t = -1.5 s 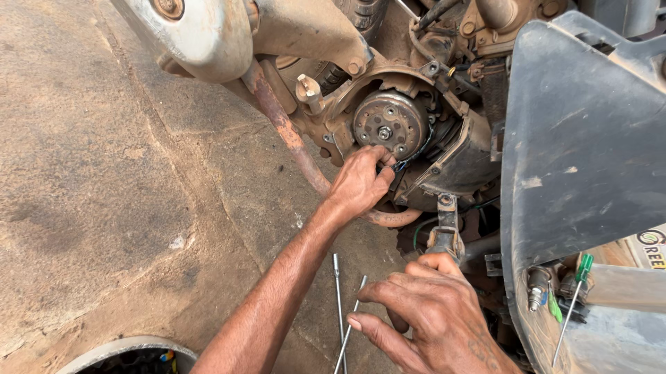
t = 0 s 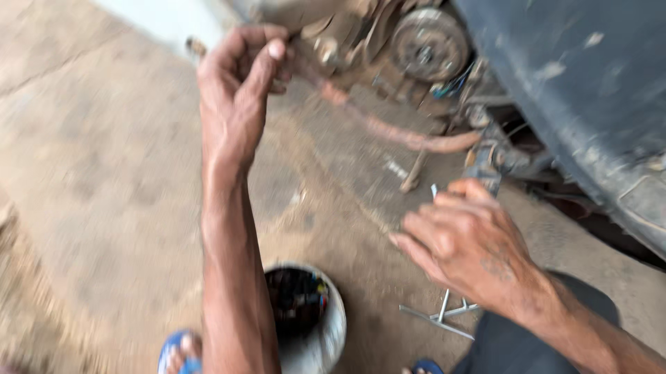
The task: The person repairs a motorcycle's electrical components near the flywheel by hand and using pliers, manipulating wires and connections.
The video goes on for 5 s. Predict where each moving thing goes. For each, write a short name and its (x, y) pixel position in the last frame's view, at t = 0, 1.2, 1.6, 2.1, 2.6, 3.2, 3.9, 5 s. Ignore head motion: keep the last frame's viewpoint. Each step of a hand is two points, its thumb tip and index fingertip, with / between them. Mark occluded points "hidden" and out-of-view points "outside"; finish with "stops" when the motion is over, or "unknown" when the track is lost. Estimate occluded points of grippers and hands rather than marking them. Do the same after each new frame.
blue and black wires: (450, 88) hidden hidden hidden (441, 26) (441, 30) (448, 37) (441, 28)
left hand: (278, 44)/(282, 36) (416, 19)/(415, 25) outside/(356, 8) outside (416, 2)/outside (436, 11)/(441, 10) (437, 20)/(445, 17) (425, 22)/(428, 17)
right hand: (403, 243)/(419, 237) (379, 166)/(407, 183) (320, 116)/(321, 101) (334, 78)/outside (420, 56)/(442, 50) (430, 51)/(434, 47) (421, 51)/(440, 44) (427, 43)/(437, 37)

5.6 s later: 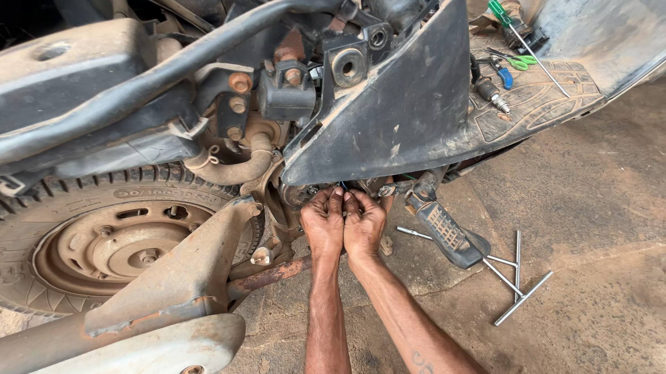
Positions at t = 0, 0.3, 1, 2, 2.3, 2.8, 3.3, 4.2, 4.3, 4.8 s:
left hand: (338, 190)/(341, 190) (337, 192)/(342, 190) (332, 196)/(338, 193) (324, 194)/(327, 187) (323, 194)/(324, 188) (329, 195)/(332, 189) stops
right hand: (346, 195)/(344, 192) (349, 193)/(347, 190) (347, 196)/(346, 187) (348, 209)/(347, 193) (343, 202)/(338, 194) (341, 200)/(336, 191) (344, 200)/(343, 193) (341, 206)/(339, 193) (343, 206)/(343, 192) (343, 196)/(342, 192)

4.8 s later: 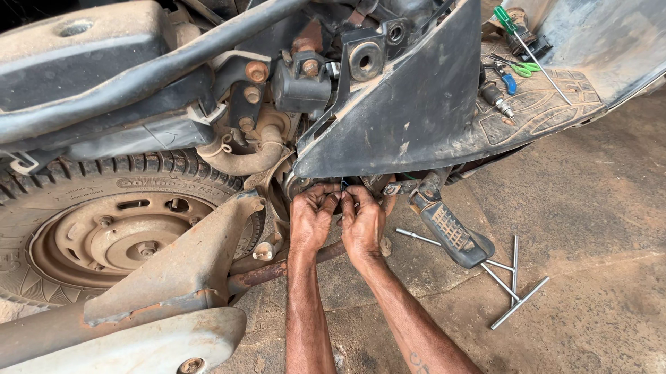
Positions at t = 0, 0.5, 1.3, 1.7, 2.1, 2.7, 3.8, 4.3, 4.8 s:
left hand: (336, 195)/(338, 187) (332, 197)/(335, 189) (329, 204)/(328, 195) (327, 197)/(329, 194) (332, 197)/(346, 200) (335, 196)/(335, 193) (335, 199)/(331, 197) (334, 202)/(333, 201) (333, 203)/(335, 193)
right hand: (347, 195)/(345, 192) (347, 196)/(347, 195) (344, 275)/(342, 280) (365, 278)/(355, 268) (366, 251)/(354, 245) (366, 238)/(360, 230) (346, 202)/(341, 192) (352, 207)/(353, 187) (349, 208)/(342, 200)

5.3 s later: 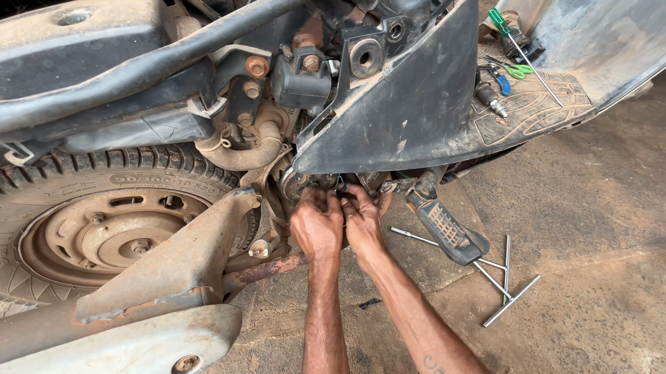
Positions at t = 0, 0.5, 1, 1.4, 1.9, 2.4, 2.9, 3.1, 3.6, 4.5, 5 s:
left hand: (328, 195)/(325, 197) (335, 196)/(333, 185) (335, 194)/(336, 188) (330, 195)/(330, 192) (336, 197)/(333, 190) (332, 196)/(334, 189) (336, 193)/(335, 186) (342, 191)/(338, 190) (340, 192)/(338, 190) (332, 192)/(334, 188) (330, 184)/(332, 186)
right hand: (344, 203)/(336, 188) (345, 208)/(341, 190) (349, 208)/(343, 191) (349, 208)/(342, 190) (350, 211)/(345, 192) (349, 209)/(344, 191) (350, 221)/(342, 193) (349, 221)/(339, 205) (353, 218)/(348, 194) (346, 192)/(346, 188) (347, 191)/(346, 192)

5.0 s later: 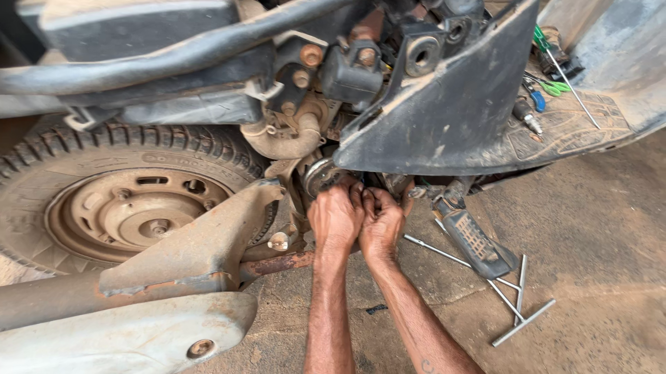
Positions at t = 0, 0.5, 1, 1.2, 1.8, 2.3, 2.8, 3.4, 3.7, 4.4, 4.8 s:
left hand: (353, 184)/(354, 187) (341, 191)/(355, 181) (348, 195)/(349, 181) (346, 196)/(346, 186) (346, 189)/(344, 184) (346, 190)/(343, 184) (342, 190)/(342, 184) (346, 188)/(340, 186) (348, 192)/(343, 185) (343, 182)/(344, 182) (336, 197)/(343, 186)
right hand: (369, 193)/(367, 193) (363, 203)/(360, 200) (364, 199)/(360, 190) (361, 194)/(359, 186) (363, 199)/(358, 187) (363, 198)/(358, 187) (363, 199)/(358, 187) (364, 202)/(357, 184) (366, 205)/(358, 182) (359, 197)/(352, 184) (358, 193)/(353, 186)

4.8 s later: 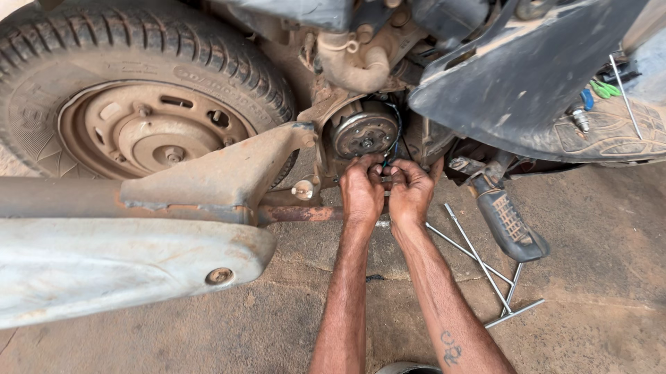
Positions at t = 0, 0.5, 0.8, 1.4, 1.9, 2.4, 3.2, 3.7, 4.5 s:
right hand: (393, 172)/(389, 163) (389, 166)/(391, 166) (389, 167)/(391, 169) (400, 182)/(400, 162) (397, 181)/(392, 162) (397, 185)/(388, 160) (394, 180)/(389, 163) stops

